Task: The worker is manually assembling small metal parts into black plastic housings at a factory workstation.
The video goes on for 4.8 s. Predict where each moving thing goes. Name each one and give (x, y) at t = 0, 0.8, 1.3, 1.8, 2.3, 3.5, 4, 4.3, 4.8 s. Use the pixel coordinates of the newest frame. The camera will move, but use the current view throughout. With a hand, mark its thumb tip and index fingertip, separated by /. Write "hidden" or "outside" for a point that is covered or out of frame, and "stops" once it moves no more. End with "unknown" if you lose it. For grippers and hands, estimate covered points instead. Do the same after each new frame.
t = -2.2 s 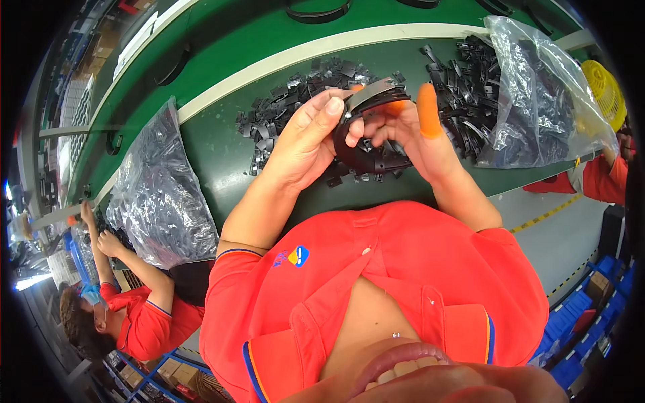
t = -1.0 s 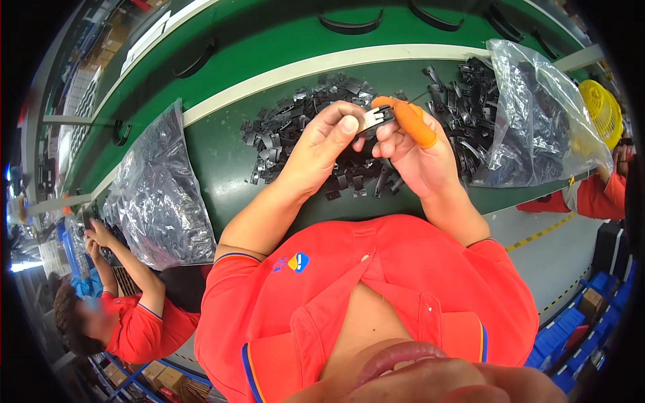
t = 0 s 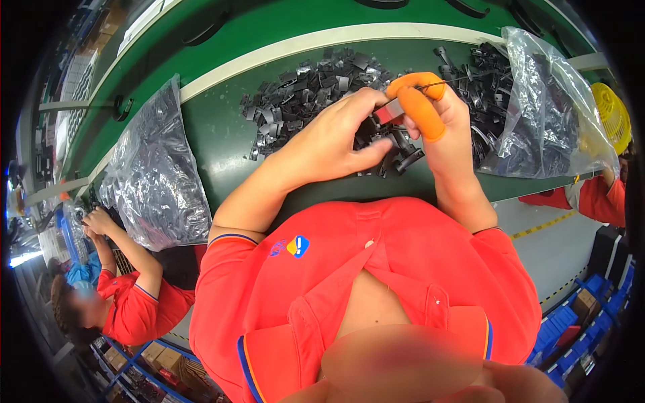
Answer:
black headband with metal ends: (371, 129) (372, 134) (267, 76) (260, 76) (307, 79) (326, 76) (357, 88) (363, 90) (380, 99)
small black plastic cover: hidden hidden hidden hidden hidden (402, 66) (369, 84) (371, 91) hidden
left hand: (387, 139)/(385, 107) (378, 129)/(393, 122) (183, 62)/(209, 27) (179, 62)/(205, 29) (272, 53)/(295, 33) (318, 68)/(324, 41) (367, 100)/(357, 63) (372, 101)/(372, 72) (384, 110)/(389, 88)
right hand: (403, 94)/(395, 86) (412, 90)/(391, 89) (430, 69)/(425, 60) (389, 85)/(395, 74) (401, 81)/(400, 76) (410, 66)/(409, 54) (381, 94)/(381, 77) (392, 79)/(379, 58) (387, 89)/(370, 69)

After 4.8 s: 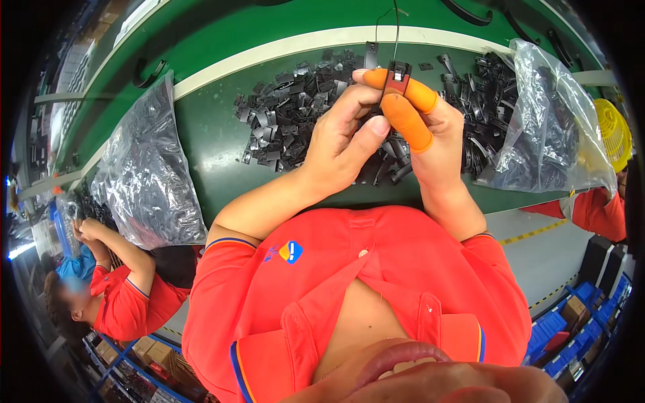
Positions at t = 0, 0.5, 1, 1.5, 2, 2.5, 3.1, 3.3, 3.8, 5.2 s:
black headband with metal ends: (381, 111) (391, 116) (390, 119) (390, 130) (391, 128) (382, 119) (390, 141) (394, 146) (397, 141) outside
left hand: (384, 123)/(391, 99) (391, 125)/(402, 103) (395, 124)/(398, 103) (395, 135)/(397, 115) (398, 135)/(401, 112) (377, 117)/(390, 108) (411, 161)/(401, 125) (416, 175)/(409, 133) (424, 160)/(408, 138) (297, 2)/outside
right hand: (389, 102)/(373, 78) (400, 110)/(385, 83) (405, 107)/(386, 88) (427, 99)/(401, 82) (418, 101)/(403, 90) (373, 134)/(375, 83) (382, 142)/(382, 109) (388, 154)/(385, 121) (387, 147)/(384, 121) (455, 73)/(462, 70)

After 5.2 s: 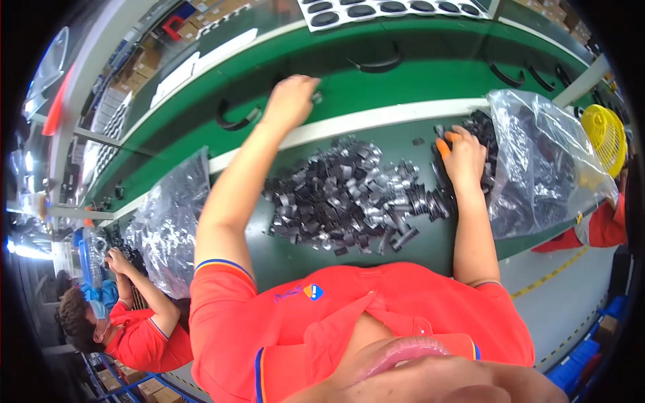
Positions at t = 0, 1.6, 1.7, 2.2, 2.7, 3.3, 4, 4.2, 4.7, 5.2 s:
black headband with metal ends: (292, 89) (332, 120) stops
black headband with metal ends: (379, 66) (302, 249) (313, 252) (339, 230) (336, 233) (346, 234) (345, 235) (347, 231) (353, 218) (353, 217)
curved black plastic slider strip: hidden (436, 131) (435, 134) (478, 137) (366, 192) (377, 198) (376, 197) (377, 196) (369, 201) hidden
left hand: (307, 94)/(316, 79) (286, 211)/(304, 183) (287, 207)/(322, 194) (326, 207)/(348, 183) (324, 192)/(352, 178) (342, 198)/(361, 191) (342, 194)/(358, 196) (343, 196)/(358, 196) (343, 197)/(356, 203) (359, 204)/(357, 214)
right hand: (444, 142)/(451, 137) (448, 133)/(444, 126) (451, 136)/(444, 129) (503, 141)/(491, 125) (376, 191)/(373, 174) (409, 198)/(392, 178) (405, 184)/(395, 175) (402, 177)/(393, 167) (401, 183)/(374, 180) (378, 195)/(361, 189)

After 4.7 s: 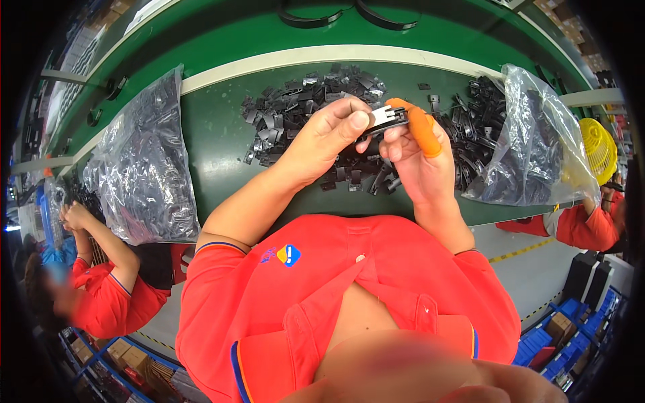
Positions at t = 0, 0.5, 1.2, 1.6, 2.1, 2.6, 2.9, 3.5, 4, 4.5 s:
black headband with metal ends: (365, 141) (362, 142) (359, 152) (366, 154) (278, 103) (331, 97) (354, 102) (366, 120) (371, 121) (365, 124)
small black plastic cover: hidden hidden hidden hidden hidden (417, 79) (389, 107) (375, 124) hidden hidden
left hand: (363, 112)/(370, 125) (375, 127)/(366, 140) (371, 158)/(375, 135) (371, 152)/(387, 145) (206, 60)/(239, 31) (335, 95)/(339, 70) (356, 112)/(355, 83) (371, 135)/(369, 105) (379, 137)/(380, 115) (366, 133)/(375, 118)
right hand: (425, 113)/(393, 104) (399, 119)/(378, 111) (397, 126)/(387, 119) (406, 116)/(390, 111) (436, 83)/(437, 73) (425, 79)/(423, 68) (402, 111)/(405, 90) (386, 110)/(378, 75) (376, 114)/(370, 98) (361, 136)/(356, 99)

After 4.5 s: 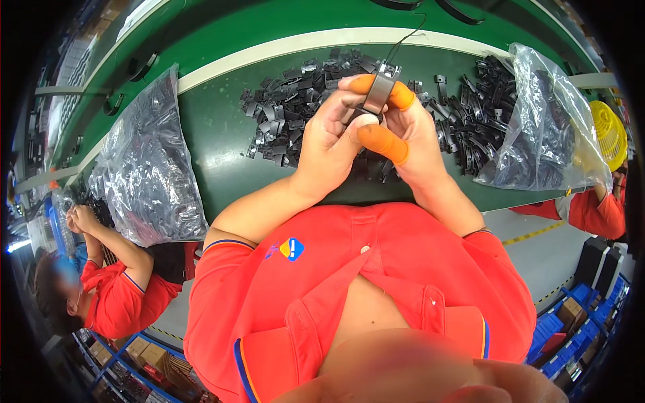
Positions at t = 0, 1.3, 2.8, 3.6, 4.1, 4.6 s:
black headband with metal ends: (365, 114) (384, 160) outside stops
black headband with metal ends: (113, 107) (113, 107) (113, 107) (113, 107) (113, 107) (96, 74)
curved black plastic slider strip: hidden hidden hidden (454, 64) (472, 70) (461, 66)
left hand: (368, 122)/(377, 105) (402, 195)/(406, 150) (229, 41)/(228, 34) (242, 53)/(243, 49) (157, 45)/(153, 42) (121, 57)/(118, 62)
right hand: (363, 126)/(356, 86) (371, 161)/(369, 129) (455, 79)/(462, 74) (455, 74)/(456, 68) (482, 75)/(477, 64) (476, 72)/(470, 61)

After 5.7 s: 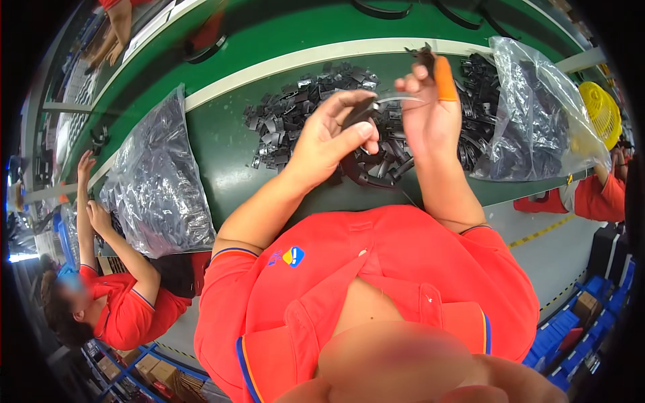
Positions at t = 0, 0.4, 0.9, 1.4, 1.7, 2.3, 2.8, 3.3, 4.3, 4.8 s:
black headband with metal ends: (351, 156) (342, 141) (347, 148) (347, 148) (345, 148) (346, 146) (346, 150) (350, 153) (364, 139) (366, 146)
curved black plastic slider strip: (424, 58) (393, 92) (380, 101) (379, 104) (379, 106) (375, 101) (374, 104) (381, 109) (383, 115) hidden
left hand: (370, 129)/(370, 97) (328, 94)/(354, 90) (334, 96)/(361, 94) (341, 98)/(362, 100) (341, 98)/(361, 102) (341, 98)/(358, 102) (342, 94)/(362, 101) (349, 100)/(364, 108) (363, 112)/(367, 127) (385, 151)/(376, 131)
right hand: (442, 65)/(421, 56) (416, 95)/(399, 81) (395, 105)/(381, 85) (444, 104)/(414, 93) (413, 86)/(389, 78) (405, 89)/(395, 82) (414, 99)/(406, 85) (418, 99)/(410, 87) (414, 105)/(386, 98) (391, 111)/(385, 104)

